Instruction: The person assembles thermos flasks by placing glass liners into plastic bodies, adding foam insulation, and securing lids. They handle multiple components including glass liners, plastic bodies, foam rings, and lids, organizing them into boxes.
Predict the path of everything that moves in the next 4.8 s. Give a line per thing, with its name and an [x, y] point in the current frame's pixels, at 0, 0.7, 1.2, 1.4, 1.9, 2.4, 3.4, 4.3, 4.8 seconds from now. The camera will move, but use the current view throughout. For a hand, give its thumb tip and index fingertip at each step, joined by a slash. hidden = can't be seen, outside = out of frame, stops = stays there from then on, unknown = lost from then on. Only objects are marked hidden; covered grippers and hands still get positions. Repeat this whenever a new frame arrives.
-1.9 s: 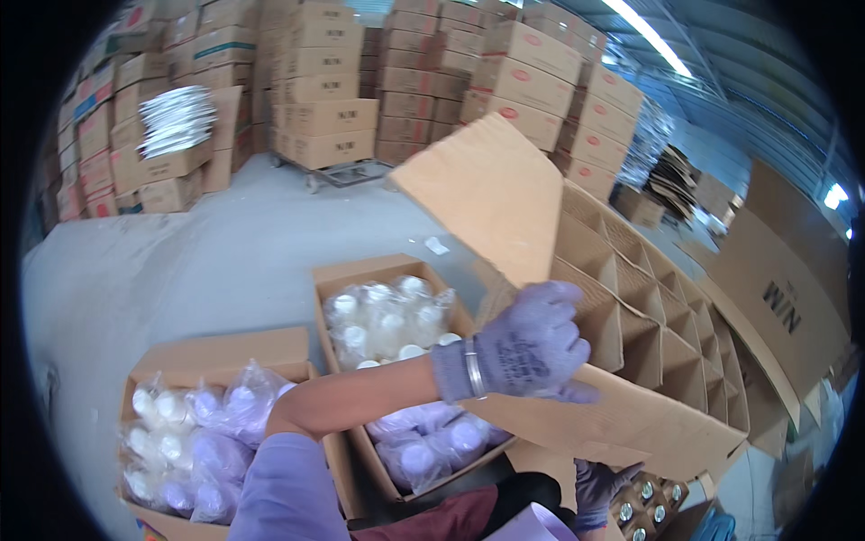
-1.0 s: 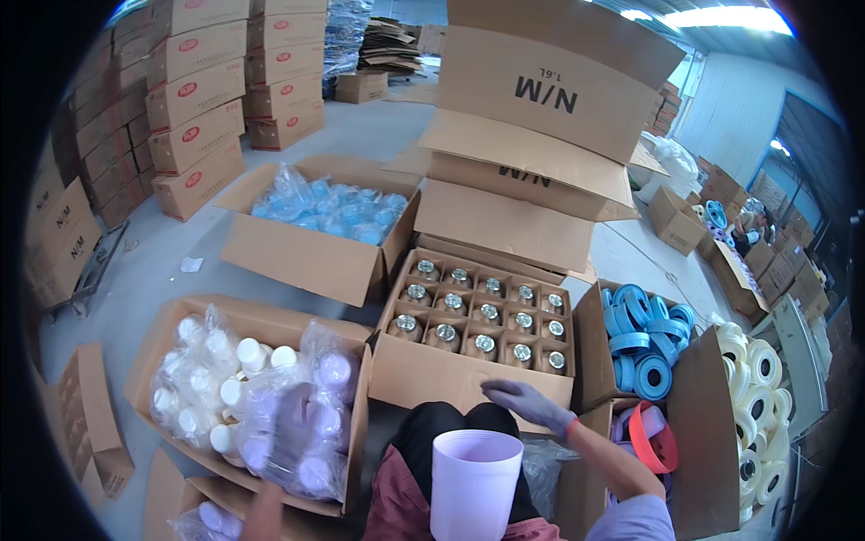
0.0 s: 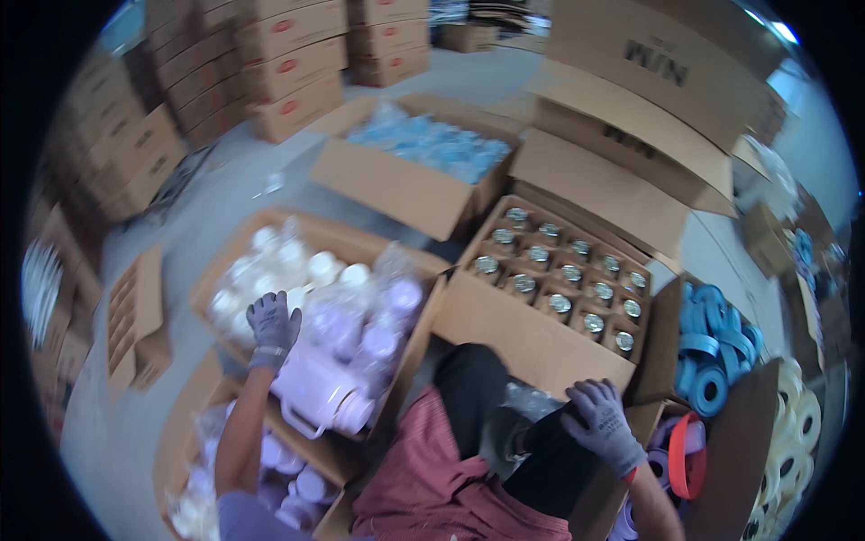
cardboard box of glass liners: [655, 51] [655, 51] [655, 51] [655, 51] [641, 21] [637, 48] [640, 60] [638, 82] [659, 83]
left hand: [296, 314]/[283, 295] [463, 364]/[477, 359] [470, 180]/[464, 191] outside outside [546, 20]/[533, 27] [518, 48]/[513, 61] [505, 63]/[524, 89] [511, 67]/[528, 92]
right hand: [566, 420]/[571, 393] [568, 424]/[561, 414] [747, 223]/[753, 210] [789, 70]/[788, 66] [725, 122]/[733, 126] [715, 141]/[727, 141] [768, 108]/[773, 115] [731, 80]/[733, 73] [770, 99]/[787, 97]

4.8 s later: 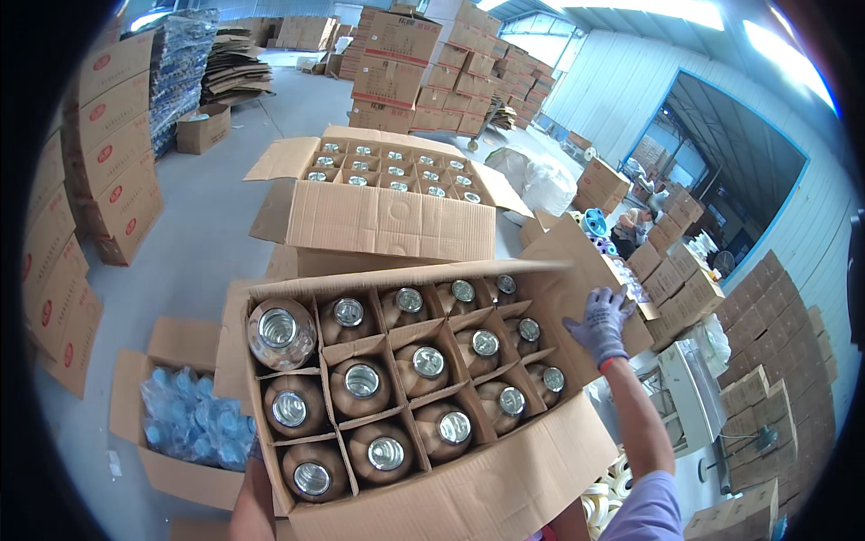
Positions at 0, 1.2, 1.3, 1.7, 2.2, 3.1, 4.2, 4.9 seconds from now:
cardboard box of glass liners: [412, 385] [436, 393] [430, 394] [416, 413] [432, 533] [406, 533] [399, 522] [379, 482]
left hand: [252, 400]/[278, 399] [275, 370]/[296, 370] [271, 377]/[291, 377] [272, 424]/[287, 421] [277, 486]/[279, 483] [271, 486]/[272, 489] outside outside
right hand: [566, 319]/[595, 293] [576, 357]/[572, 358] [570, 352]/[567, 352] [550, 348]/[553, 343] [568, 464]/[566, 451] [498, 488]/[499, 483] outside/[499, 524] [454, 406]/[456, 395]

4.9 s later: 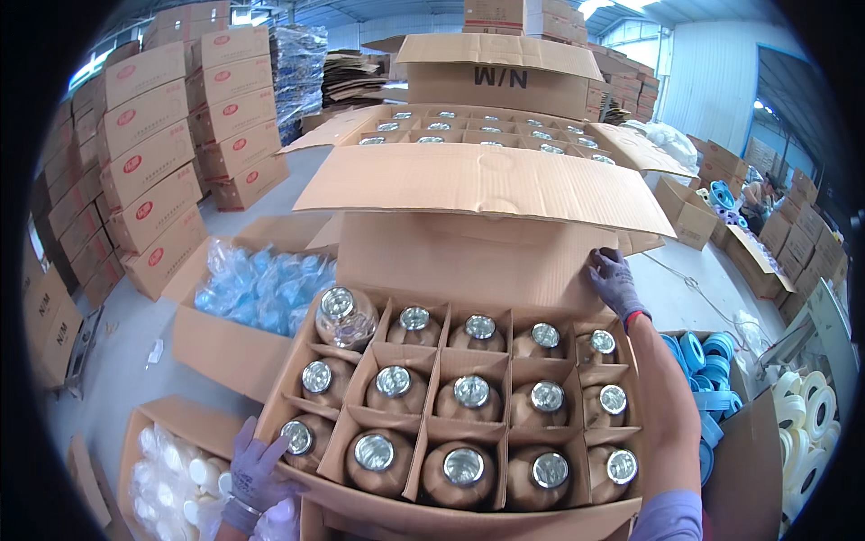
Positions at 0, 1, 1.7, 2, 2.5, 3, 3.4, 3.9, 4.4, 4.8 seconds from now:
left hand: [311, 493]/[281, 444] [315, 492]/[283, 430] [292, 474]/[279, 395] [283, 458]/[264, 386] [321, 509]/[295, 469] outside/[339, 531] outside/[346, 520] outside outside outside
right hand: [589, 269]/[592, 255] [595, 329]/[598, 304] [471, 305]/[482, 302] [599, 355]/[607, 326] outside outside outside outside outside outside

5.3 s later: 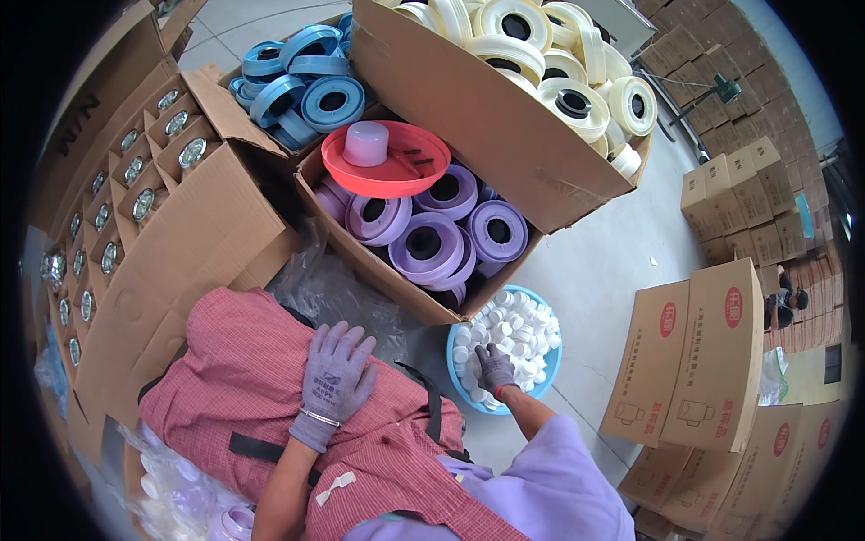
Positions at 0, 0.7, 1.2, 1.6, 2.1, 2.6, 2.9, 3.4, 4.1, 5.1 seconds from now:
white plastic cap: hidden [373, 347] [182, 358] [72, 322] [90, 298] [87, 307] stops
white plastic cap: hidden [398, 377] [273, 335] [186, 293] [116, 248] [120, 249] [131, 244] [123, 268] [104, 258] [104, 258]
white plastic cap: hidden [408, 368] hidden hidden hidden [133, 213] [162, 202] [137, 207] stops
left hand: [371, 368]/[370, 339] [378, 333]/[388, 322] [192, 366]/[160, 338] [90, 323]/[75, 310] [115, 293]/[96, 287] [112, 291]/[97, 284] [148, 240]/[127, 231] [128, 254]/[120, 255] [137, 268]/[122, 242] [400, 360]/[394, 317]
right hand: [483, 377]/[479, 347] [402, 366]/[396, 322] [396, 363]/[391, 341] [379, 342]/[381, 327] [114, 258]/[119, 235] [99, 234]/[122, 214] [156, 223]/[152, 202] [168, 247]/[147, 227] [501, 373]/[524, 344] [445, 369]/[458, 333]

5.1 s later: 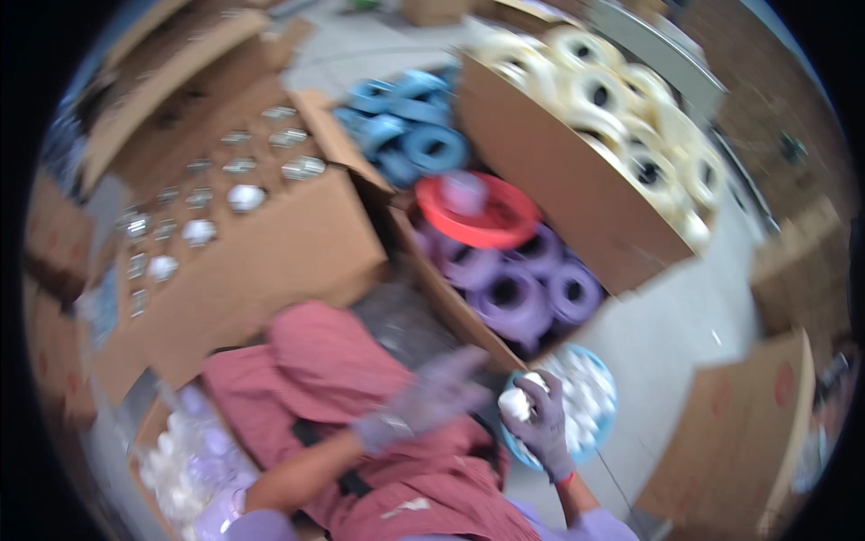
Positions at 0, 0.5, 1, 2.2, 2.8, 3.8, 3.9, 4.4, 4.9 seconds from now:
white plastic cap: [514, 403] [124, 311] [139, 298] stops
white plastic cap: [534, 385] [327, 159] [338, 166] [302, 165] stops
white plastic cap: hidden hidden [341, 154] [286, 132] stops
white plastic cap: hidden hidden hidden hidden hidden [149, 256] [127, 245] [166, 229] [165, 223]
white plastic cap: hidden hidden hidden hidden hidden [258, 195] [215, 184] [224, 199] [226, 194]
white plastic cap: hidden hidden hidden hidden hidden [264, 195] [226, 179] [251, 171] [270, 165]
left hand: [465, 392]/[468, 353] [157, 306]/[147, 305] [167, 299]/[151, 294] [142, 292]/[130, 284] [219, 331]/[204, 294] [188, 256]/[180, 247] [155, 243]/[148, 239] [200, 228]/[184, 222] [205, 203]/[198, 206]
right hand: [503, 412]/[522, 381] [313, 168]/[332, 144] [311, 168]/[337, 147] [582, 412]/[596, 395] [554, 395]/[569, 371] [252, 219]/[254, 178] [210, 202]/[220, 168] [223, 216]/[220, 190] [265, 178]/[260, 164]

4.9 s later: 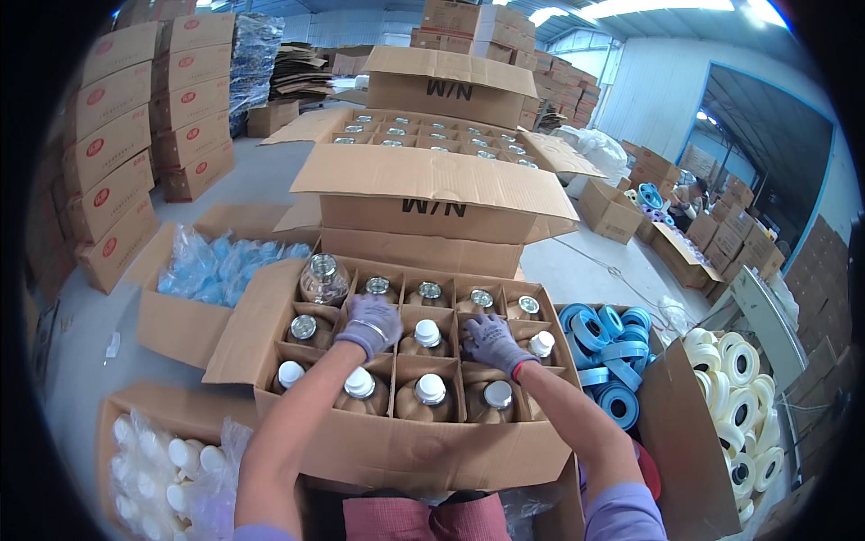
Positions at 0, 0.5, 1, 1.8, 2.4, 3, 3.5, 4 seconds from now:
white plastic cap: hidden hidden hidden hidden outside [291, 317] [301, 323] [299, 326]
white plastic cap: hidden hidden hidden hidden outside [417, 310] [326, 250] [317, 257]
white plastic cap: hidden hidden hidden hidden outside [424, 312] [343, 233] [385, 240]
left hand: [403, 324]/[387, 314] [430, 335]/[426, 323] [404, 319]/[406, 299] [471, 527]/[485, 507] outside [291, 329]/[289, 304] [319, 336]/[314, 311] [333, 263]/[316, 241]
right hand: [469, 344]/[470, 326] [498, 362]/[500, 333] outside outside outside [404, 334]/[410, 298] [326, 241]/[343, 218] [369, 244]/[380, 229]

